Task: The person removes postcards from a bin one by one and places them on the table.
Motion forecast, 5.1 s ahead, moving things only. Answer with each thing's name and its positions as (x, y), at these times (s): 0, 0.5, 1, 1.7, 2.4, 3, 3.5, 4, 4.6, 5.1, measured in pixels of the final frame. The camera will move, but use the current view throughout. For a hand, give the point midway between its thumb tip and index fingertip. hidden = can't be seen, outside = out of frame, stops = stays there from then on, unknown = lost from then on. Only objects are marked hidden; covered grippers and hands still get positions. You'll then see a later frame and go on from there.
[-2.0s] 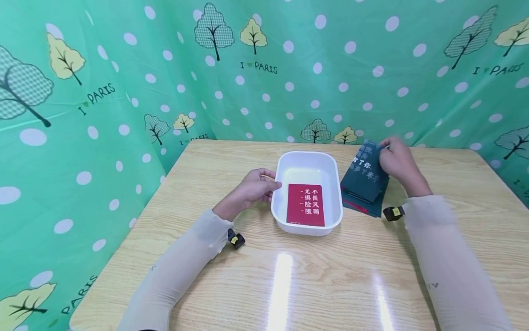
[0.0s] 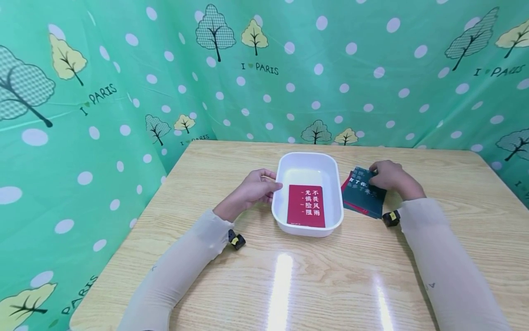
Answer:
red postcard with large white characters: (307, 206) (307, 206) (307, 206) (307, 206) (307, 206) (306, 206) (306, 204) (305, 202) (305, 198) (311, 185)
right hand: (370, 175) (358, 163) (335, 157) (309, 178) (303, 196) (304, 200) (303, 196) (303, 190) (307, 174) (319, 156)

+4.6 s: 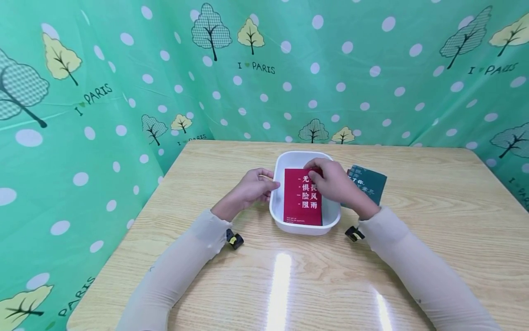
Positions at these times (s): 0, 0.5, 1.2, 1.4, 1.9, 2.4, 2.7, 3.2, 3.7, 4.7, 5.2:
red postcard with large white characters: (303, 197) (308, 184) (344, 153) (355, 149) (364, 156) (364, 175) (363, 182) (363, 186) stops
right hand: (304, 173) (316, 155) (365, 125) (379, 122) (389, 132) (378, 153) (373, 160) (365, 172) (366, 176) (354, 157) (323, 160)

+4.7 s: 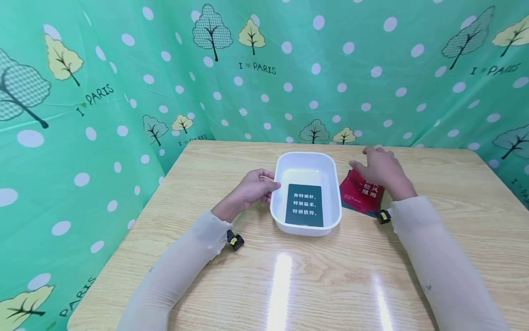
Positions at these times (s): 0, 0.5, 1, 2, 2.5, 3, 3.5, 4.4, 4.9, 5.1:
dark green postcard with three white text lines: (304, 205) (304, 205) (304, 205) (304, 205) (304, 205) (304, 201) (303, 199) (306, 178) (328, 158) (340, 151)
right hand: (355, 158) (324, 161) (303, 181) (301, 200) (300, 199) (300, 193) (302, 180) (318, 151) (346, 131) (360, 124)

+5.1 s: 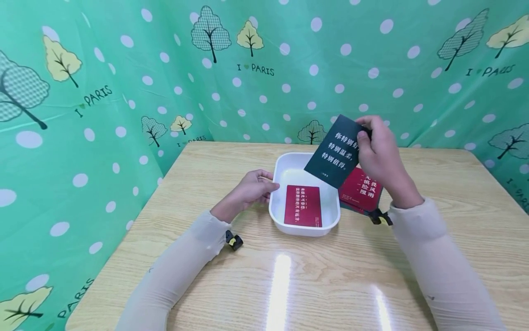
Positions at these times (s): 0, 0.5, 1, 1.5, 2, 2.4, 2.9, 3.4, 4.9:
dark green postcard with three white text lines: (337, 152) (361, 148) (368, 163) (363, 179) (362, 184) stops
right hand: (357, 124) (387, 122) (390, 139) (374, 157) (369, 168) (369, 172) (368, 173) (367, 167) (299, 191)

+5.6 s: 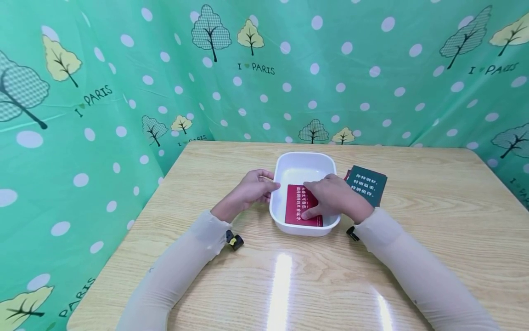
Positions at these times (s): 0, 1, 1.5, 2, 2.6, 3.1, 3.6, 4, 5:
red postcard with two sideways text lines: (303, 205) (303, 202) (300, 199) (301, 197) (312, 175) (334, 155) (355, 148) (368, 149) (363, 179)
right hand: (300, 202) (299, 195) (298, 184) (302, 173) (320, 149) (352, 128) (379, 120) (395, 122) (376, 151)

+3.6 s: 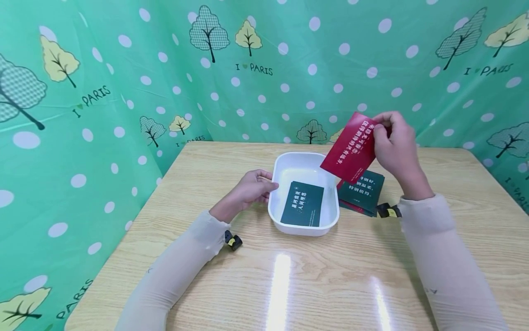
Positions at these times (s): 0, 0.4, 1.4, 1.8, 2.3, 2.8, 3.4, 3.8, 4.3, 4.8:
red postcard with two sideways text lines: (352, 148) (365, 149) (359, 178) (359, 186) (358, 186) (358, 188) (361, 185) stops
right hand: (376, 121) (392, 123) (374, 151) (361, 170) (360, 175) (359, 174) (345, 160) (329, 157) (306, 171) (300, 189)

